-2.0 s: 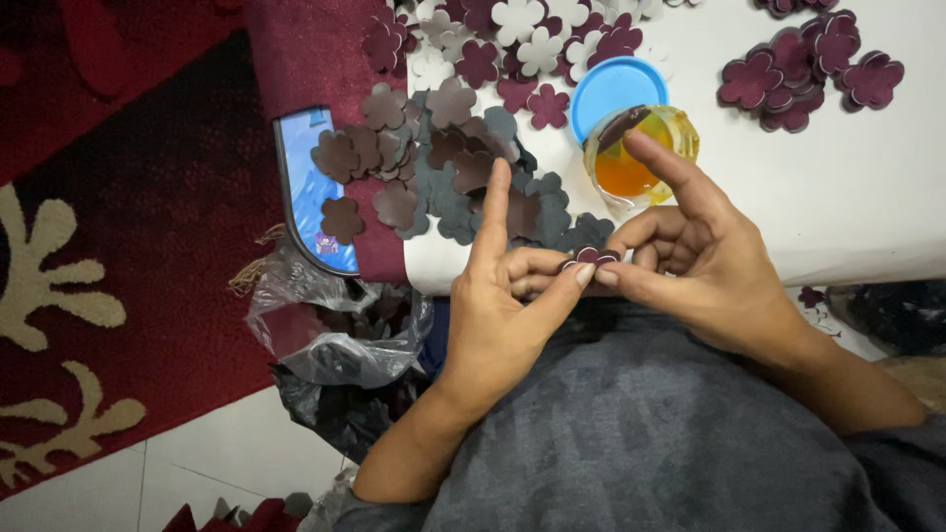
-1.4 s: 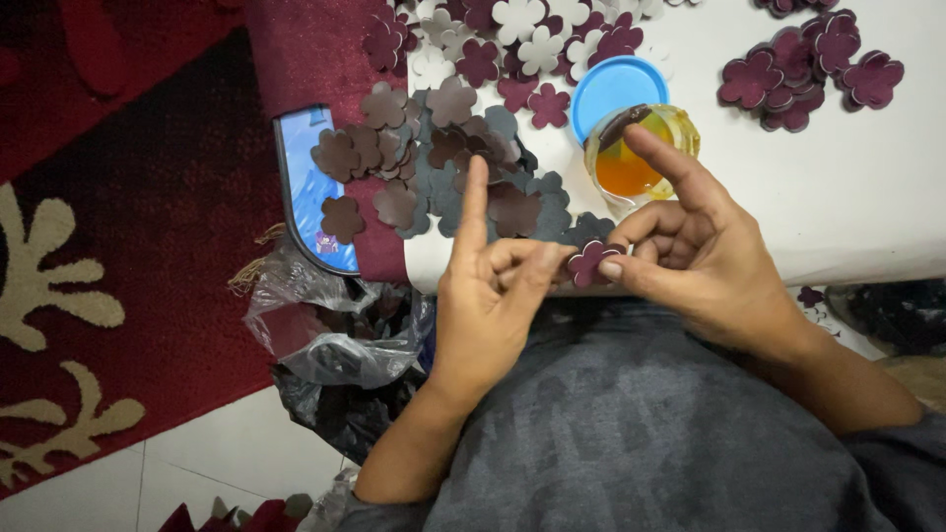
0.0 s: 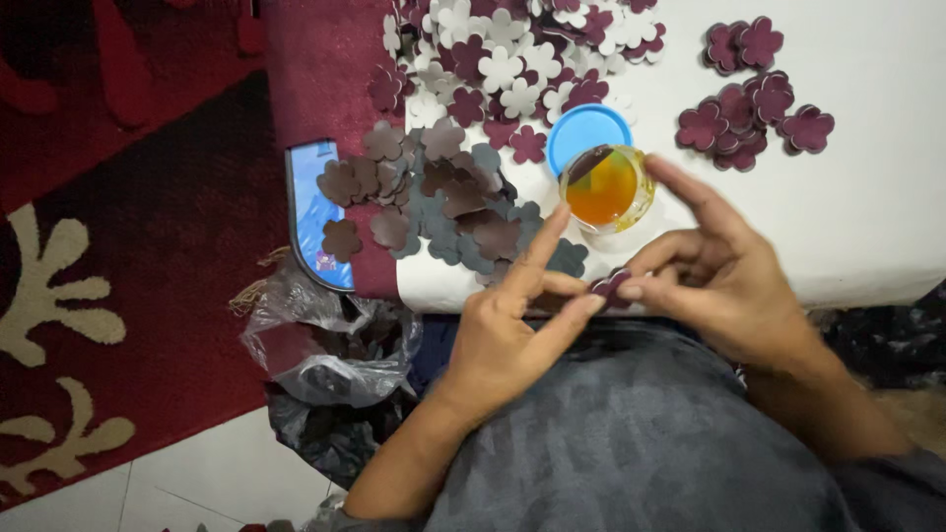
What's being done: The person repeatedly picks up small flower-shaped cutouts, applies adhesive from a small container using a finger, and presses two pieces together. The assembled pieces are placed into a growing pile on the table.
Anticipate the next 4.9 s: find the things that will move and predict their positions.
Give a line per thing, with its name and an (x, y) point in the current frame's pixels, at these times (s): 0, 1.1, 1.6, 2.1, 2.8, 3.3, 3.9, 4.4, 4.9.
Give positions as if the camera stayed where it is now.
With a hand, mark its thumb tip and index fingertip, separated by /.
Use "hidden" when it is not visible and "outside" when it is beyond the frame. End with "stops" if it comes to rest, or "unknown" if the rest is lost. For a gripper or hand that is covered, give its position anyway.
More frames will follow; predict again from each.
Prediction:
maroon layered flower cutout: (613, 287) (756, 145) stops
maroon and white flower cutout: hidden hidden (557, 223) (581, 250) (581, 249) (552, 243) (550, 240) (562, 241) (569, 250)
left hand: (594, 305)/(559, 201) (522, 157)/(518, 146) (531, 223)/(517, 170) (557, 253)/(533, 185) (559, 252)/(520, 172) (530, 247)/(494, 178) (531, 248)/(492, 175) (540, 245)/(501, 172) (549, 250)/(500, 169)
right hand: (636, 287)/(654, 165) (782, 144)/(916, 53) (749, 204)/(776, 139) (664, 241)/(646, 220) (625, 258)/(585, 252) (611, 227)/(626, 185) (608, 268)/(633, 213) (619, 316)/(644, 263) (612, 272)/(578, 257)

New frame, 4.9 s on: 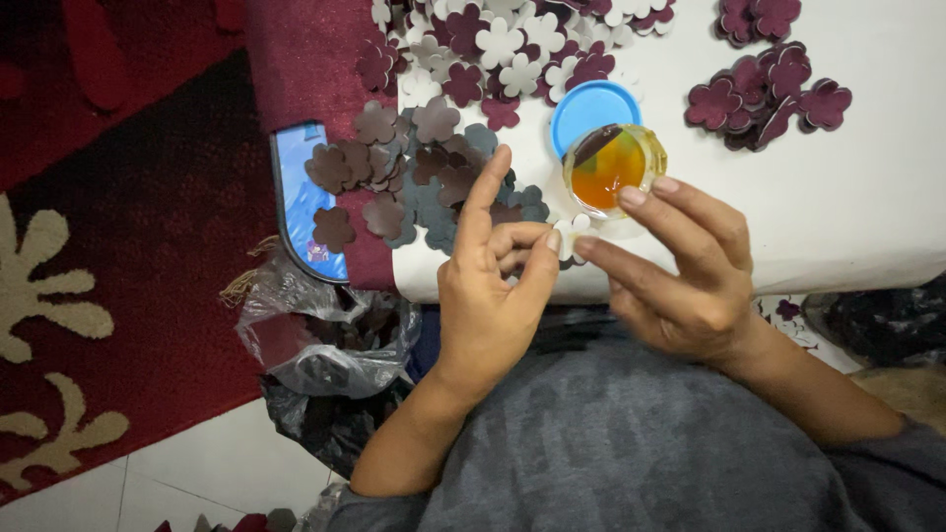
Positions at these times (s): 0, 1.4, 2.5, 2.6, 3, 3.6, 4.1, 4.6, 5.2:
maroon and white flower cutout: (572, 236) (612, 267) (633, 247) (633, 248) (626, 247) (596, 287) (599, 289) (587, 293) (584, 296)
brown and grey flower cutout: hidden hidden hidden hidden (544, 251) (557, 244) (574, 272) (573, 289) (572, 297)
left hand: (551, 238)/(499, 152) (602, 370)/(640, 375) (576, 284)/(565, 242) (567, 287)/(552, 244) (544, 267)/(536, 238) (515, 235)/(554, 233) (555, 262)/(578, 258) (566, 270)/(589, 269) (556, 262)/(588, 272)
right hand: (616, 258)/(582, 244) (637, 269)/(673, 166) (665, 252)/(726, 154) (667, 252)/(727, 152) (657, 249)/(711, 152) (625, 292)/(649, 176) (625, 289)/(637, 163) (617, 291)/(616, 167) (608, 288)/(611, 168)

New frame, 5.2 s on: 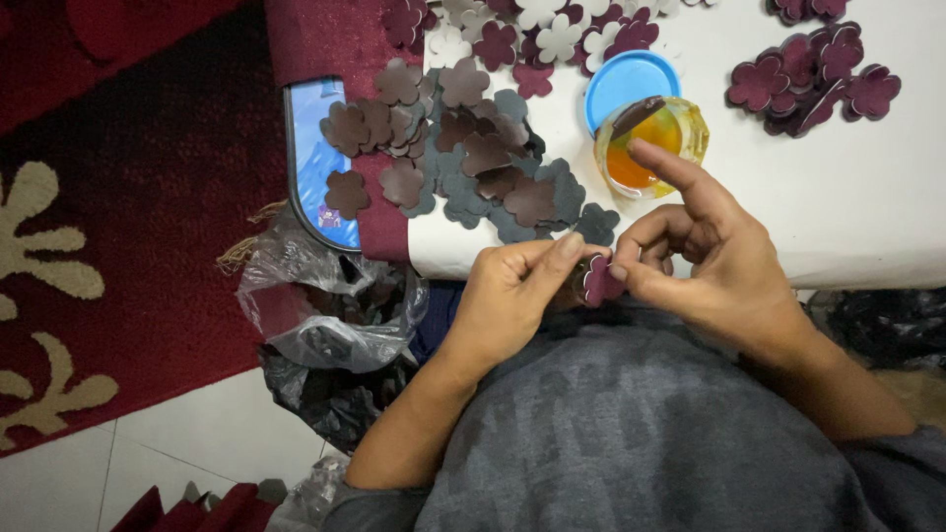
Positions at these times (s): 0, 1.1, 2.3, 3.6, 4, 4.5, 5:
maroon and white flower cutout: (599, 281) (598, 264) (611, 255) (619, 260) (622, 255) (635, 263) (643, 271)
brown and grey flower cutout: (585, 281) (595, 265) (606, 259) (616, 258) (619, 253) (629, 257) (634, 265)
left hand: (572, 244)/(603, 257) (593, 275)/(591, 220) (599, 262)/(558, 176) (607, 277)/(577, 185) (618, 274)/(586, 178) (628, 280)/(604, 187) (621, 270)/(597, 190)
right hand: (624, 274)/(636, 150) (626, 275)/(650, 148) (627, 250)/(665, 130) (638, 261)/(651, 146) (645, 257)/(655, 135) (651, 264)/(666, 131) (665, 252)/(672, 134)

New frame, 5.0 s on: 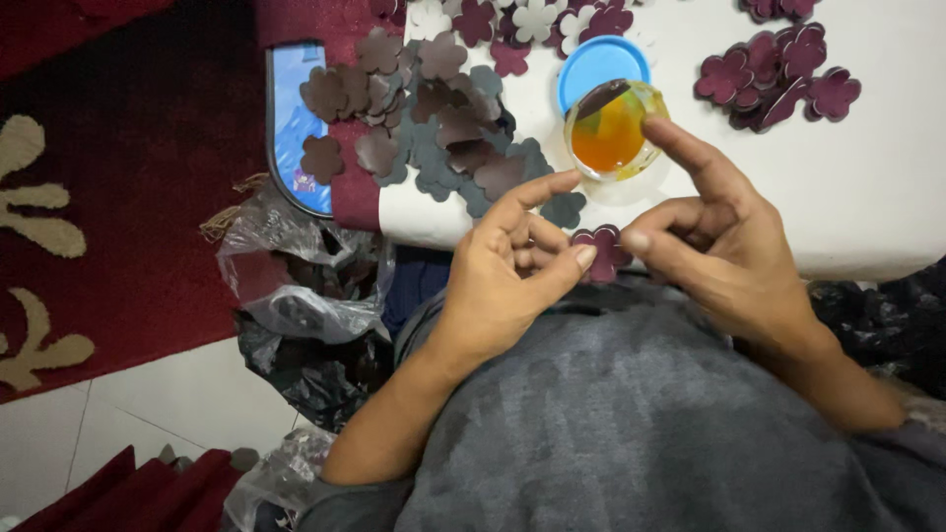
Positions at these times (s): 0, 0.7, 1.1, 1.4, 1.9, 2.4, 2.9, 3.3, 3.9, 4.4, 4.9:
maroon and white flower cutout: (602, 251) (633, 240) (745, 149) (786, 105) stops
brown and grey flower cutout: (602, 251) (624, 245) (735, 156) hidden hidden hidden hidden hidden hidden hidden hidden
maroon and white flower cutout: (535, 19) (535, 19) (535, 19) (535, 19) (535, 19) (535, 19) (550, 29) (561, 36) (584, 185) (591, 193) (594, 202)
left hand: (587, 255)/(572, 176) (611, 256)/(594, 172) (651, 358)/(673, 302) outside outside (538, 67)/(534, 49) (541, 33)/outside (542, 59)/(539, 25) (560, 188)/(538, 110) (566, 200)/(534, 108) (567, 211)/(536, 117)
right hand: (632, 240)/(647, 125) (641, 247)/(665, 126) (742, 152)/(867, 39) (853, 154)/outside (787, 148)/(917, 69) (615, 188)/(636, 131) (581, 195)/(615, 135) (604, 222)/(636, 161) (640, 243)/(624, 206) (634, 208)/(598, 190) (676, 197)/(665, 161)

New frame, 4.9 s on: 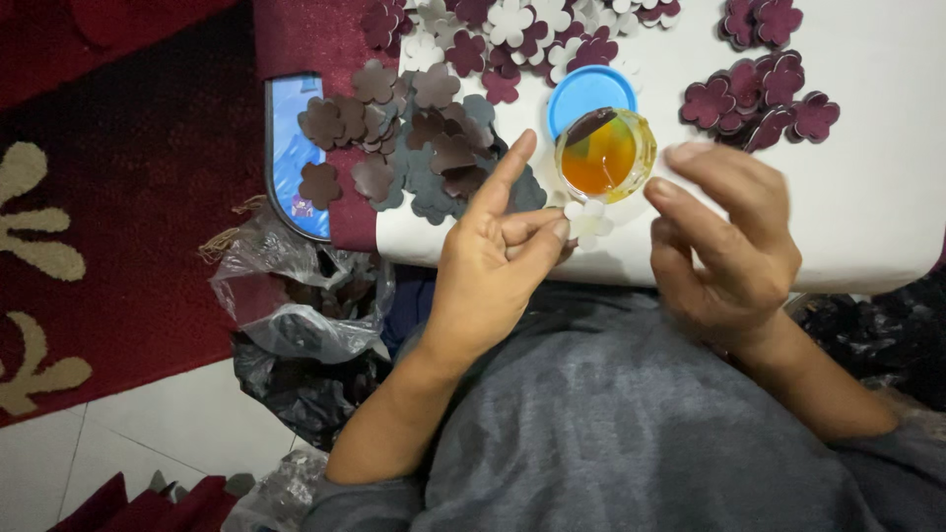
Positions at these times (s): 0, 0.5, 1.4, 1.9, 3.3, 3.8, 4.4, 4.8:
maroon and white flower cutout: (587, 222) (599, 267) (601, 241) (535, 252) (519, 280) (525, 267) (574, 251) (585, 254)
brown and grey flower cutout: hidden hidden hidden hidden hidden (435, 173) (521, 222) (561, 245)
left hand: (561, 231)/(528, 139) (577, 265)/(570, 180) (518, 223)/(501, 198) (516, 216)/(503, 210) (506, 208)/(500, 204) (435, 187)/(439, 182) (519, 227)/(496, 174) (513, 223)/(532, 178)
right hand: (667, 216)/(654, 183) (623, 260)/(645, 203) (623, 239)/(640, 177) (554, 261)/(529, 194) (541, 285)/(512, 220) (547, 271)/(536, 181) (603, 253)/(650, 115) (615, 251)/(652, 107)

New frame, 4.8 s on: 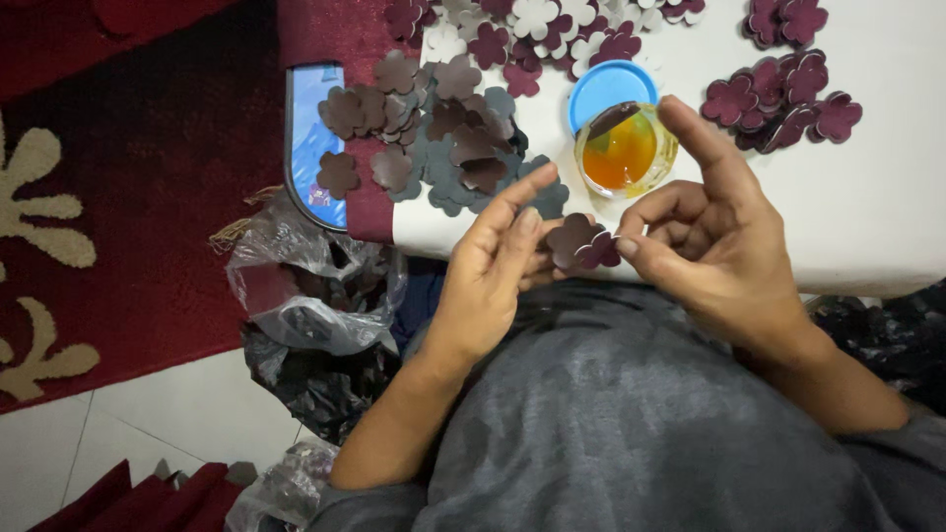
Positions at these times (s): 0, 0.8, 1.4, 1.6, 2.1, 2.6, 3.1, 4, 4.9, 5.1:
maroon and white flower cutout: (600, 250) (581, 236) (576, 243) (574, 243) (586, 243) (588, 244) (593, 250) (782, 129) stops
brown and grey flower cutout: (575, 241) (575, 234) (573, 241) (572, 242) (584, 244) (586, 244) (593, 250) (782, 131) hidden hidden
left hand: (529, 218)/(547, 173) (575, 253)/(540, 167) (568, 241)/(530, 163) (566, 242)/(524, 160) (554, 231)/(526, 157) (576, 254)/(532, 166) (586, 262)/(539, 165) (524, 94)/(520, 44) (514, 37)/(510, 5) (526, 43)/(521, 0)
right hand: (630, 247)/(672, 104) (609, 236)/(659, 113) (603, 246)/(649, 120) (620, 240)/(669, 114) (609, 238)/(632, 129) (612, 242)/(627, 135) (614, 249)/(633, 137) (788, 135)/(925, 32) (669, 197)/(701, 147) (589, 228)/(613, 174)

